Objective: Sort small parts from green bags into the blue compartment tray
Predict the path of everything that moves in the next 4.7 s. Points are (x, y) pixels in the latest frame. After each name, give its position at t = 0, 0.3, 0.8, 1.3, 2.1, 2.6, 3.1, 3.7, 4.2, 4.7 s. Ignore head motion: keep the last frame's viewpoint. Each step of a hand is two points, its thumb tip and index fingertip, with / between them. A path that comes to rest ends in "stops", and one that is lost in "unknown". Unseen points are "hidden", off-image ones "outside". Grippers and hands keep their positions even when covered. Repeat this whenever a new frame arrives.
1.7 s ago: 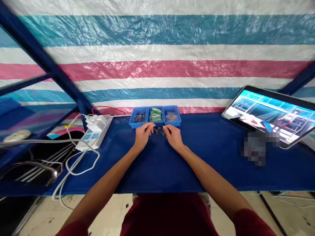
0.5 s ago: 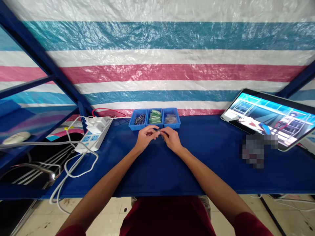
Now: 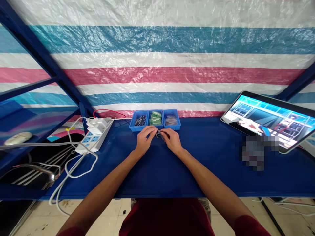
left hand: (156, 131)/(158, 131) (155, 131)/(157, 128) (149, 129)/(153, 126) (141, 123)/(142, 118) (158, 138)/(158, 137) (154, 135)/(155, 133) (153, 135)/(155, 135) (154, 136)/(155, 136) (155, 133)/(156, 133) (155, 131)/(156, 131)

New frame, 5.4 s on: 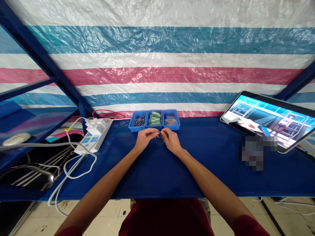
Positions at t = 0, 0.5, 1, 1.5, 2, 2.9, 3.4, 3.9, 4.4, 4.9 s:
left hand: (158, 133)/(158, 131) (156, 131)/(157, 131) (155, 131)/(156, 128) (155, 131)/(157, 129) (156, 132)/(156, 134) (159, 136)/(161, 134) (154, 131)/(156, 128) (149, 128)/(153, 122) (148, 127)/(150, 125) (158, 138)/(157, 133)

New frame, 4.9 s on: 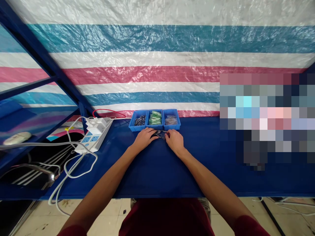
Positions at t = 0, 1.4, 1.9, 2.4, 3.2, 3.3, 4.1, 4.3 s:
left hand: (158, 137)/(157, 132) (157, 134)/(158, 136) (155, 138)/(152, 136) (155, 136)/(154, 136) (156, 134)/(157, 134) (156, 134)/(157, 134) (158, 133)/(158, 133) (154, 130)/(156, 129)
right hand: (166, 134)/(166, 135) (165, 137)/(164, 137) (164, 137)/(164, 137) (165, 137)/(164, 137) (161, 133)/(160, 132) (160, 135)/(158, 134) (161, 133)/(160, 136) (161, 132)/(162, 136)

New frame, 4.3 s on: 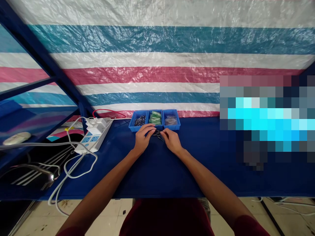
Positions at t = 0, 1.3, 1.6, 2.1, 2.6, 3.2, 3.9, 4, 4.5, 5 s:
left hand: (154, 130)/(156, 130) (156, 133)/(160, 132) (158, 133)/(158, 132) (152, 128)/(155, 129) (153, 128)/(155, 127) (155, 130)/(155, 128) (153, 129)/(152, 125) (153, 129)/(154, 125) (154, 131)/(156, 128) (158, 132)/(157, 123)
right hand: (161, 132)/(162, 137) (160, 135)/(156, 134) (161, 133)/(158, 135) (161, 133)/(162, 139) (162, 132)/(162, 138) (162, 132)/(162, 138) (161, 132)/(162, 139) (161, 133)/(162, 139) (162, 132)/(162, 137) (162, 133)/(159, 131)

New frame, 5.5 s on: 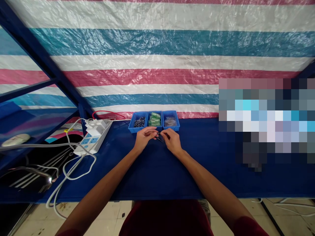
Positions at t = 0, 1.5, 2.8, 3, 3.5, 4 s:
left hand: (157, 133)/(157, 129) (154, 131)/(156, 132) (158, 139)/(158, 136) (158, 139)/(159, 137) (158, 139)/(158, 138) (156, 136)/(156, 137)
right hand: (162, 133)/(160, 135) (160, 132)/(164, 140) (161, 139)/(163, 140) (161, 142)/(162, 142) (162, 140)/(162, 141) (161, 135)/(160, 136)

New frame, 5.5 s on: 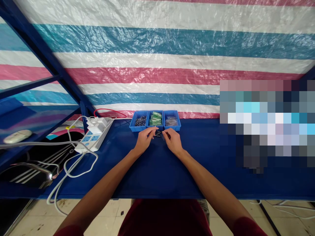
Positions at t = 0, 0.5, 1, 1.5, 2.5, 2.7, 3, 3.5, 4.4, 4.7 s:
left hand: (155, 131)/(158, 129) (157, 133)/(161, 130) (156, 132)/(160, 133) (157, 132)/(157, 136) (157, 132)/(161, 129) (157, 132)/(156, 133) (158, 132)/(155, 132) (156, 131)/(155, 130) (144, 125)/(145, 124) (140, 121)/(140, 120)

